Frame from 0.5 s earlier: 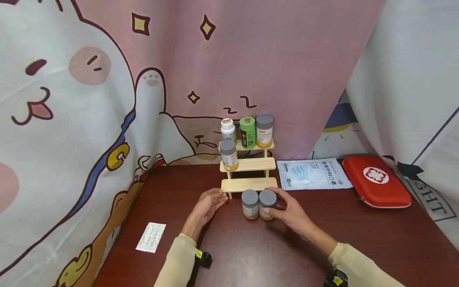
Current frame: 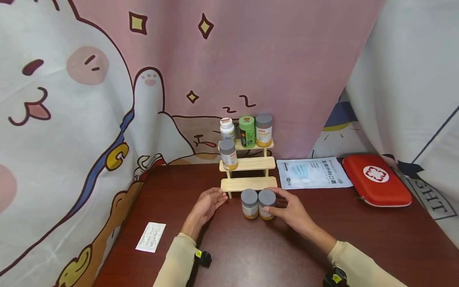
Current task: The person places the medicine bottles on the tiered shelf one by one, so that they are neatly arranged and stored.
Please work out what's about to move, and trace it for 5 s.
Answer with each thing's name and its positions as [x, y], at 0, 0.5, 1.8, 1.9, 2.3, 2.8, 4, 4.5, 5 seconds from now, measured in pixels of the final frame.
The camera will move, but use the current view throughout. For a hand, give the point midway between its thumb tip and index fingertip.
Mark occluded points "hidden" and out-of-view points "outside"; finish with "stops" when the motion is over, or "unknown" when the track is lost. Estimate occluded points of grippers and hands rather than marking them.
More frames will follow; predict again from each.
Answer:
gray-capped medicine bottle: [267, 205] [267, 202] [261, 157] [258, 156] [255, 154] [253, 155] stops
right hand: [270, 200] [270, 194] [266, 151] [264, 150] [260, 147] [258, 147] [256, 146] [264, 153] [266, 175]

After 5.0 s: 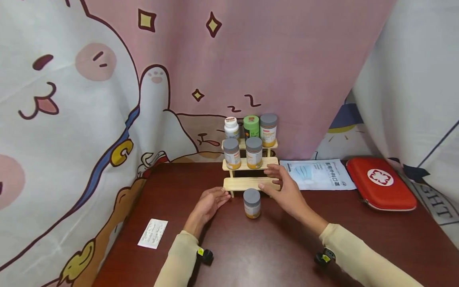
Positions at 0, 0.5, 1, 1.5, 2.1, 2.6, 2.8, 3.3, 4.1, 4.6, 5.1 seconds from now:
gray-capped medicine bottle: [252, 204] [252, 204] [252, 203] [252, 204] [252, 204] [264, 188] [266, 179] [271, 162] [271, 153] stops
right hand: [269, 175] [264, 190] [259, 193] [255, 197] [256, 198] [267, 179] [270, 170] [275, 153] [276, 144] stops

